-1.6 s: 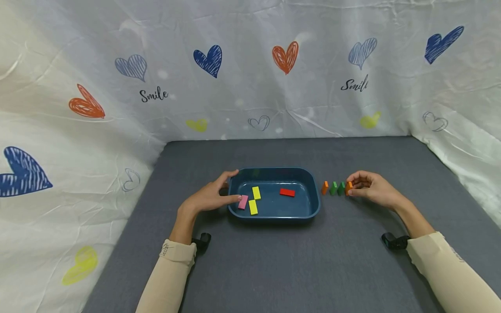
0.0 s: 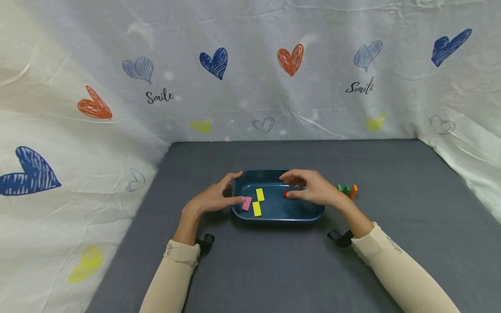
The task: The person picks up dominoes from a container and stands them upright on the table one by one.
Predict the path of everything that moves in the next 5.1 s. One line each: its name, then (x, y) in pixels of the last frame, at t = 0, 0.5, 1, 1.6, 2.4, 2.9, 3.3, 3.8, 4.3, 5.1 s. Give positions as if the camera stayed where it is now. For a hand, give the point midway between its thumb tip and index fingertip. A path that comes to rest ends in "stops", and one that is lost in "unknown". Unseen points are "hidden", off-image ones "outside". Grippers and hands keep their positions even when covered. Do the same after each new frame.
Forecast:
red domino: (287, 194) (290, 194) (281, 199) (277, 213) (276, 215) (275, 216) (275, 215) (282, 209) (318, 180) (369, 185)
right hand: (282, 188) (282, 195) (277, 201) (273, 210) (271, 214) (272, 213) (272, 212) (280, 210) (316, 182) (366, 185)

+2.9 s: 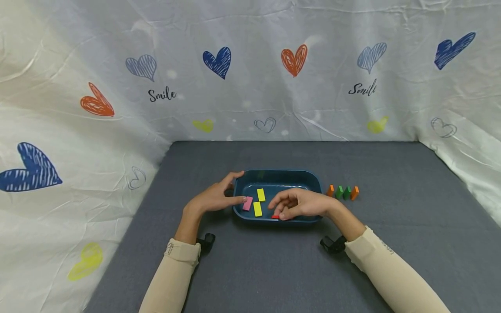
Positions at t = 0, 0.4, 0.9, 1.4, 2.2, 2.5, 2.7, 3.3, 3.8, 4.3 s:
red domino: (277, 217) (277, 216) (284, 210) (320, 181) (371, 187) (367, 193) (367, 195) (366, 196) (362, 194) (361, 193)
right hand: (273, 213) (274, 213) (282, 211) (318, 183) (368, 186) (366, 192) (365, 193) (365, 194) (361, 193) (360, 193)

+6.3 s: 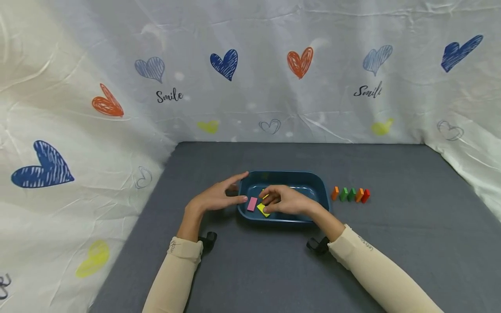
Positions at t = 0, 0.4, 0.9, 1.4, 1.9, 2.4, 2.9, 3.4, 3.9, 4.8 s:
yellow domino: (263, 210) (263, 216) (263, 216) (263, 217) (270, 216) (285, 205) (309, 190) (339, 183) (381, 179) (375, 194)
right hand: (259, 205) (258, 210) (259, 212) (262, 212) (267, 215) (282, 207) (307, 195) (337, 186) (376, 179) (372, 192)

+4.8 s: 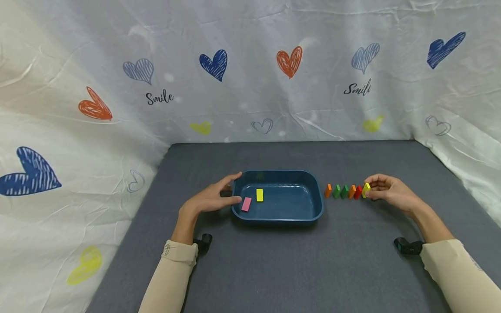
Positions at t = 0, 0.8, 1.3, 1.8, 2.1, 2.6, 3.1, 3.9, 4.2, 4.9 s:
yellow domino: (259, 195) (259, 195) (259, 195) (259, 195) (259, 195) (259, 195) (259, 195) (260, 205) (260, 213) hidden
right hand: (363, 189) (362, 191) (363, 186) (346, 168) (311, 174) (271, 185) (258, 192) (254, 202) (257, 209) (259, 213)

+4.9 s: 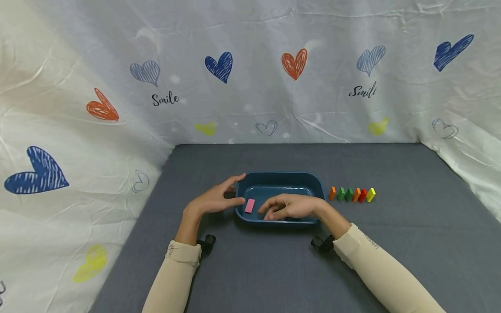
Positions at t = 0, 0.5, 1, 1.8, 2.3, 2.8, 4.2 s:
right hand: (263, 215) (267, 213) (275, 217) (282, 212) (278, 213) (271, 211) (275, 215)

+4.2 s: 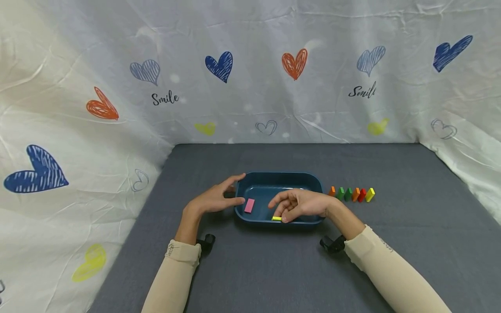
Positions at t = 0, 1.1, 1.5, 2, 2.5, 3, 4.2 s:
yellow domino: (277, 218) (342, 187) (386, 181) (385, 196) (379, 196) stops
right hand: (275, 214) (339, 187) (381, 180) (383, 194) (376, 193) (377, 189) (264, 196)

